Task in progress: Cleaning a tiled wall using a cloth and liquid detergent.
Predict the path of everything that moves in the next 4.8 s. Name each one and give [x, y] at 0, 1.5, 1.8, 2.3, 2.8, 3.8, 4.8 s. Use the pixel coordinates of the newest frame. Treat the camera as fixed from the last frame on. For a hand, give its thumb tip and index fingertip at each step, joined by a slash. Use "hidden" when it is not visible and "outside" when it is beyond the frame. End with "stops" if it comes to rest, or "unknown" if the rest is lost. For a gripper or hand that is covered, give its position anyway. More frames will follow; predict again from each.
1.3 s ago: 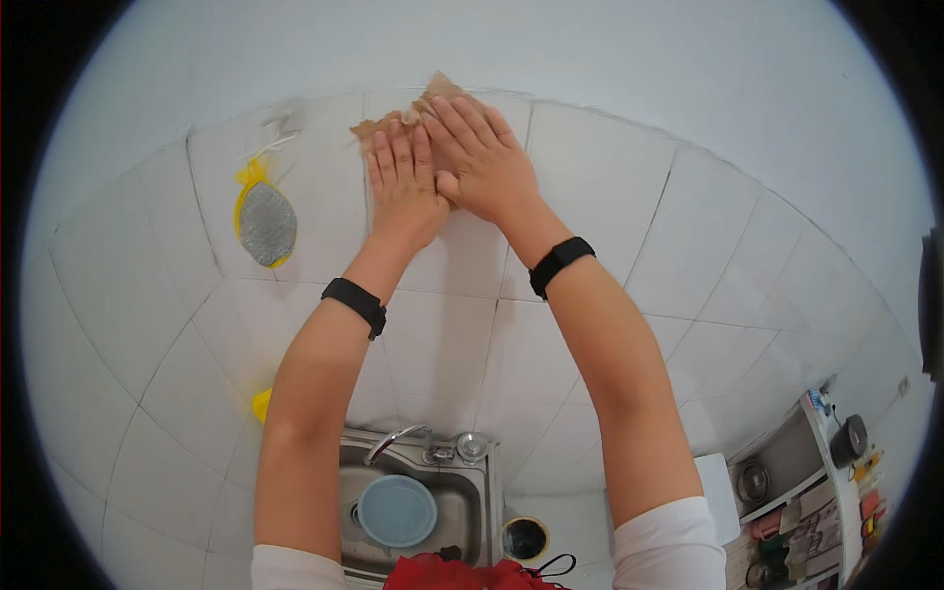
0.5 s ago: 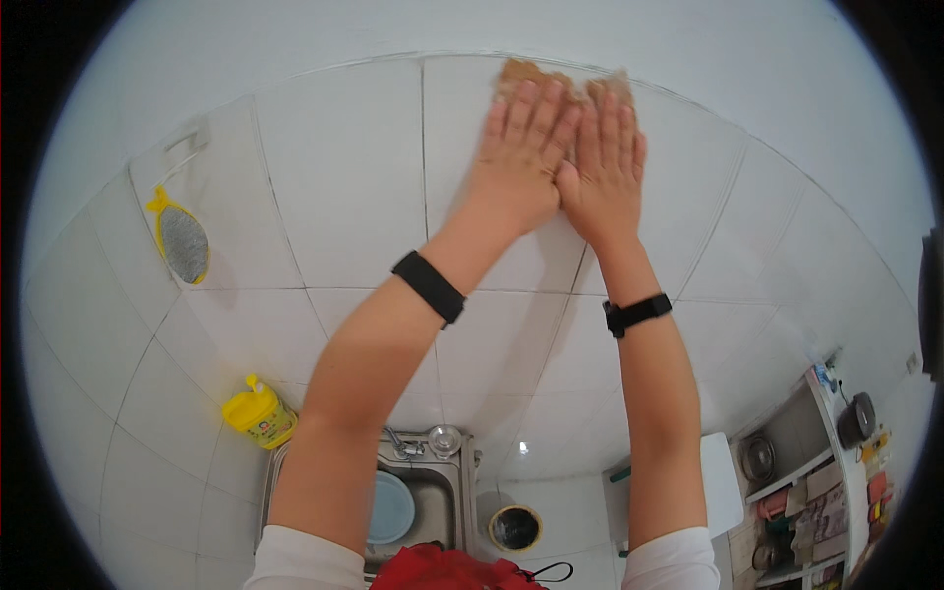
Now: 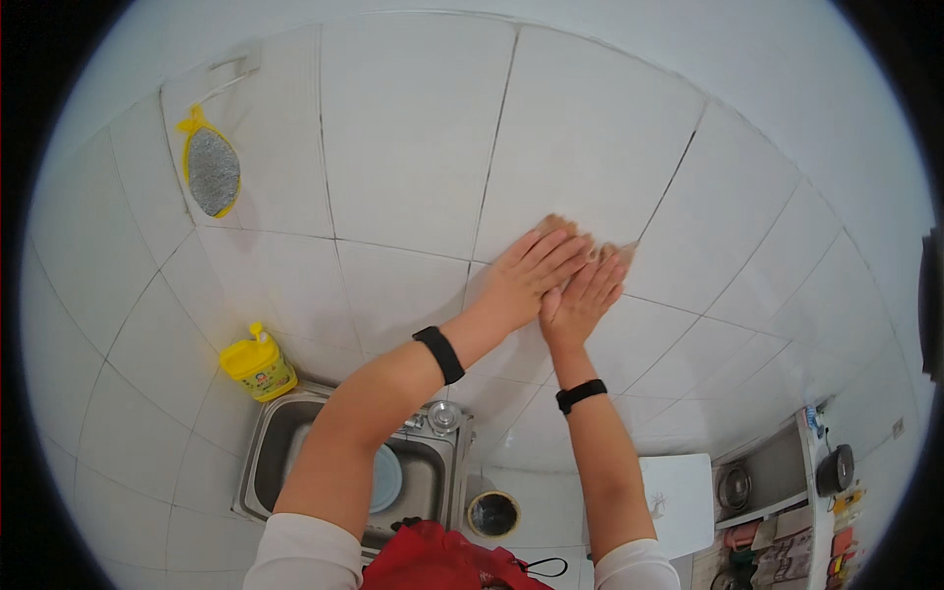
beige cleaning cloth: [590, 249] [339, 223] [428, 239] [589, 277] [562, 328] [332, 207] [418, 268]
left hand: [560, 278]/[585, 246] [389, 266]/[341, 238] [466, 286]/[425, 256] [580, 313]/[585, 283] [525, 346]/[551, 328] [336, 253]/[329, 218] [448, 310]/[408, 281]
right hand: [553, 281]/[597, 253] [367, 263]/[344, 226] [458, 283]/[436, 247] [583, 315]/[590, 282] [526, 353]/[561, 331] [332, 256]/[328, 212] [444, 308]/[413, 278]

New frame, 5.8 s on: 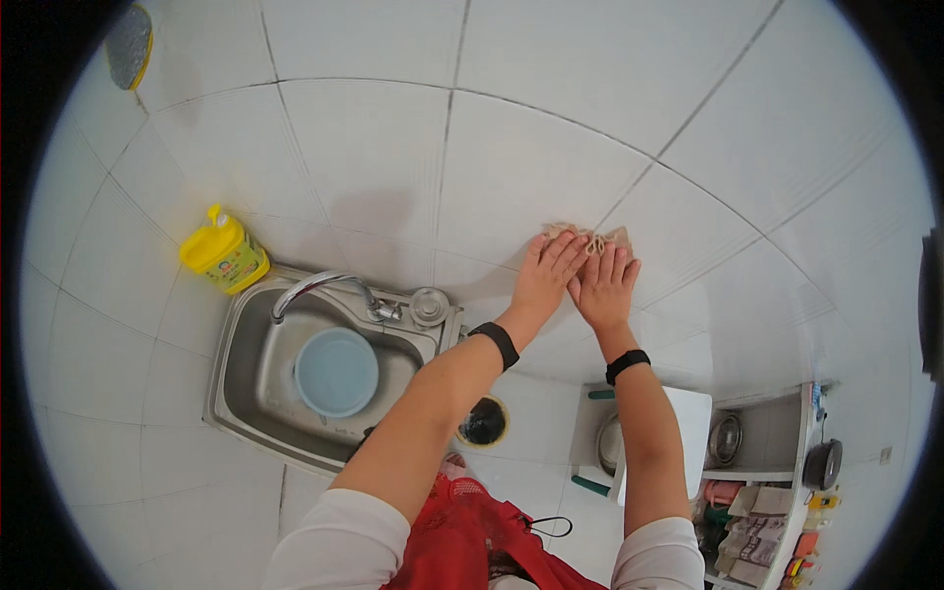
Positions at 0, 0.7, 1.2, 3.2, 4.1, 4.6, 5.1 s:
beige cleaning cloth: [592, 240] [458, 204] [292, 136] [311, 287] hidden hidden [89, 262]
left hand: [562, 272]/[580, 244] [435, 240]/[443, 203] [285, 194]/[273, 170] [159, 419]/[147, 392] [93, 410]/[76, 384] [106, 424]/[90, 398] [104, 471]/[85, 447]
right hand: [567, 272]/[586, 246] [449, 235]/[455, 209] [313, 173]/[279, 148] [335, 263]/[297, 224] unknown

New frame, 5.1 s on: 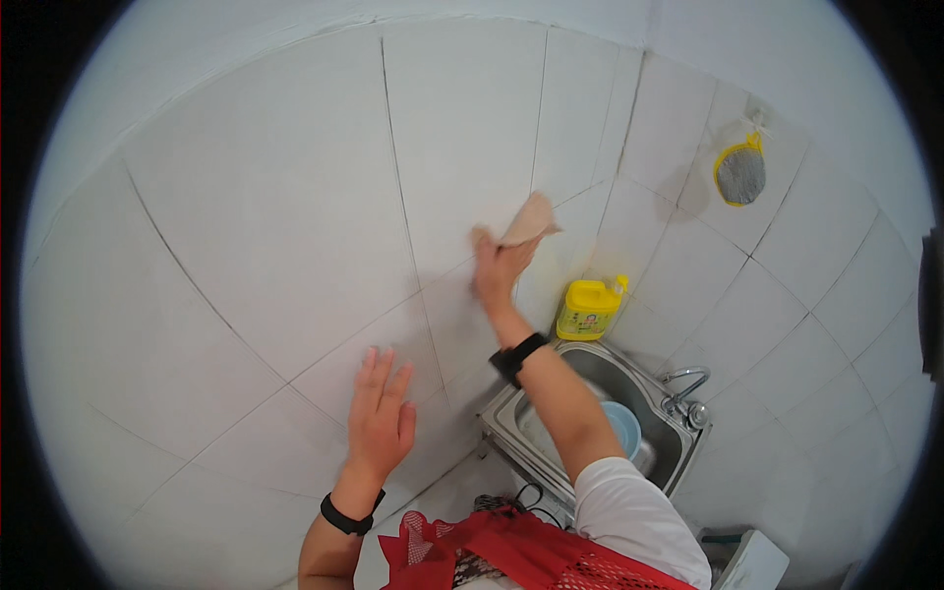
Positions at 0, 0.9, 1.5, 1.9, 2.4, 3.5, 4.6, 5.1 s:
beige cleaning cloth: [524, 224] [575, 161] [541, 192] [573, 197] [655, 133] [647, 162] [676, 274] [745, 251]
left hand: [404, 404]/[410, 368] [388, 392]/[385, 342] [420, 379]/[418, 331] [452, 372]/[457, 322] [497, 347]/[507, 296] [486, 323]/[505, 289] [574, 319]/[578, 293] [593, 309]/[595, 285]
right hand: [473, 236]/[529, 221] [537, 164]/[575, 150] [512, 200]/[558, 183] [558, 189]/[588, 193] [635, 128]/[661, 121] [630, 179]/[630, 150] [673, 290]/[664, 263] [721, 273]/[740, 231]

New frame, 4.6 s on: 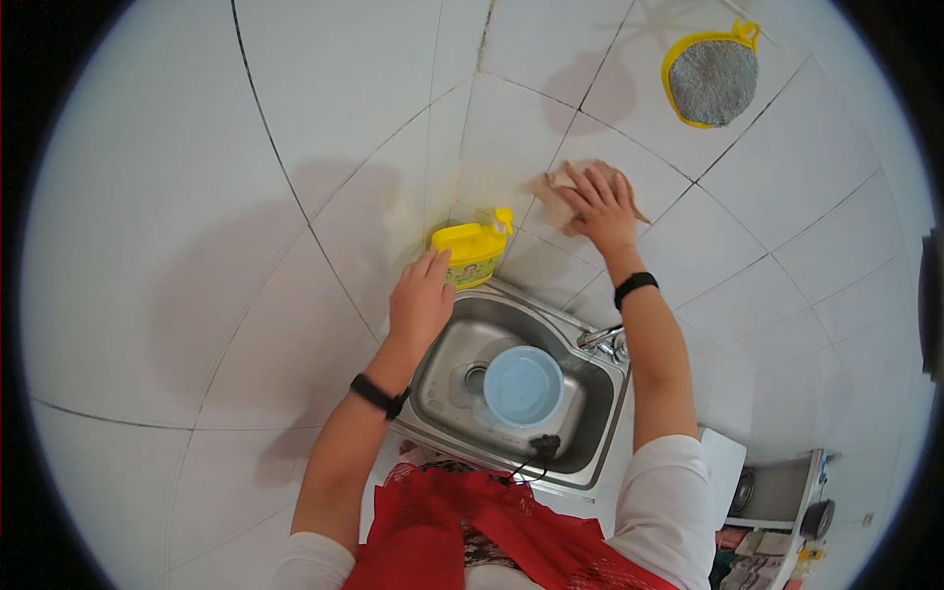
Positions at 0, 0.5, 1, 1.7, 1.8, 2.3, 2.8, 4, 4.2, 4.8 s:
beige cleaning cloth: [581, 195] [682, 170] [601, 227] [604, 160] [582, 170] [586, 206] [540, 139] [493, 196] [514, 140] [496, 184]
yellow detergent pump bottle: [469, 252] [482, 250] [482, 247] [478, 249] [481, 249] [480, 257] [440, 311] [439, 310] [435, 308] [432, 307]
left hand: [447, 288]/[445, 252] [472, 254]/[469, 223] [469, 243]/[464, 231] [464, 242]/[458, 231] [466, 243]/[460, 232] [466, 261]/[460, 251] [428, 320]/[420, 301] [426, 323]/[423, 311] [422, 319]/[419, 308] [419, 319]/[415, 305]
right hand: [578, 215]/[562, 184] [646, 195]/[677, 144] [598, 245]/[582, 221] [588, 182]/[587, 141] [572, 194]/[563, 153] [580, 218]/[566, 202] [522, 162]/[525, 119] [495, 213]/[483, 197] [508, 161]/[502, 139] [495, 198]/[486, 184]

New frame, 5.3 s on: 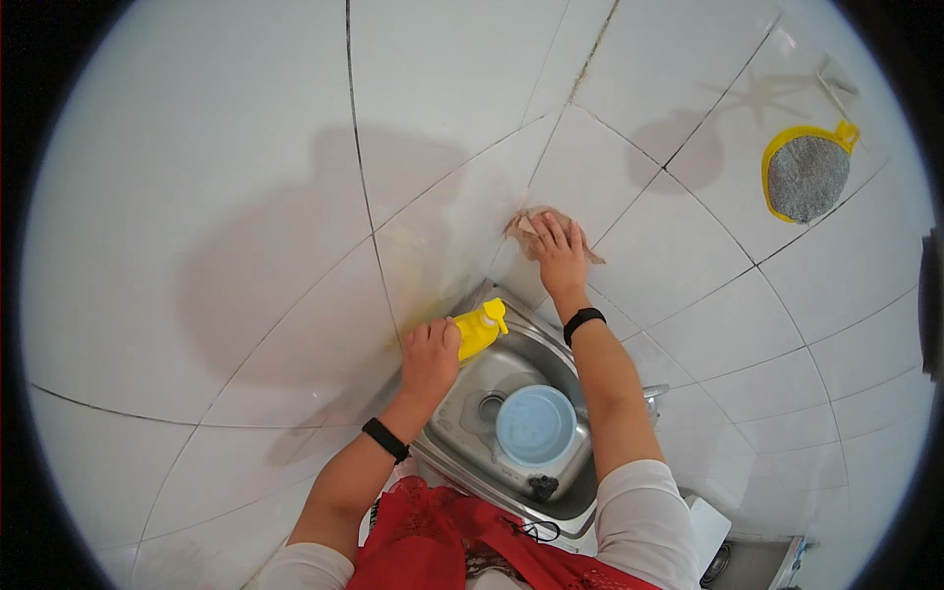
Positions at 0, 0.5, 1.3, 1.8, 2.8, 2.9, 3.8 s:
beige cleaning cloth: [546, 233] [552, 220] [541, 236] [592, 206] [597, 178] [559, 209] [519, 273]
right hand: [542, 251]/[537, 231] [549, 236]/[544, 215] [541, 257]/[533, 237] [579, 224]/[586, 199] [584, 198]/[597, 172] [564, 225]/[568, 196] [520, 288]/[510, 272]

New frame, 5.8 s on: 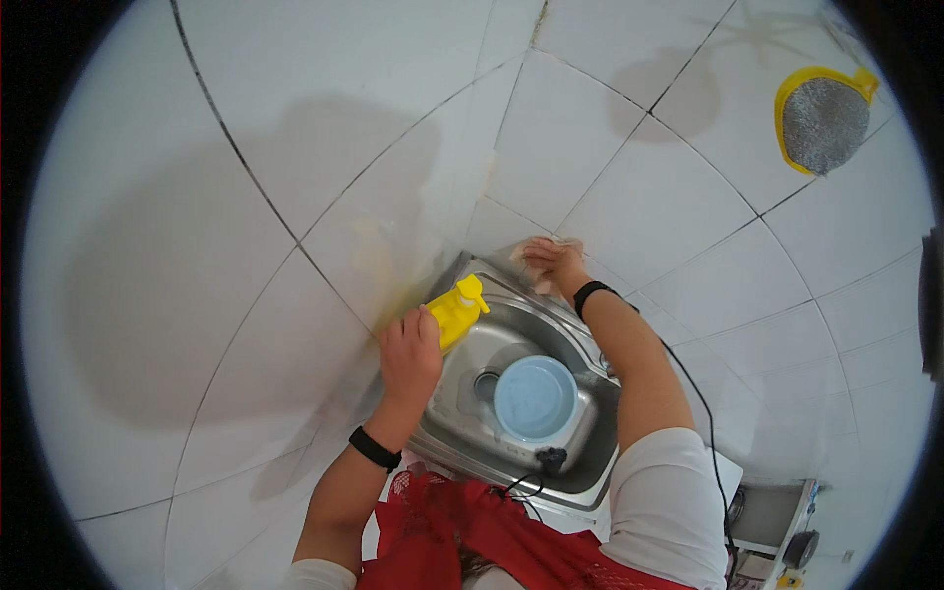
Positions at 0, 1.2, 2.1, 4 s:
beige cleaning cloth: [540, 258] [497, 239] [634, 197] [688, 458]
yellow detergent pump bottle: [450, 316] [454, 316] [450, 318] [496, 254]
left hand: [427, 329]/[423, 312] [434, 335]/[423, 310] [429, 324]/[425, 311] [484, 222]/[486, 212]
right hand: [543, 244]/[525, 248] [497, 248]/[481, 234] [631, 221]/[614, 195] [704, 474]/[706, 445]

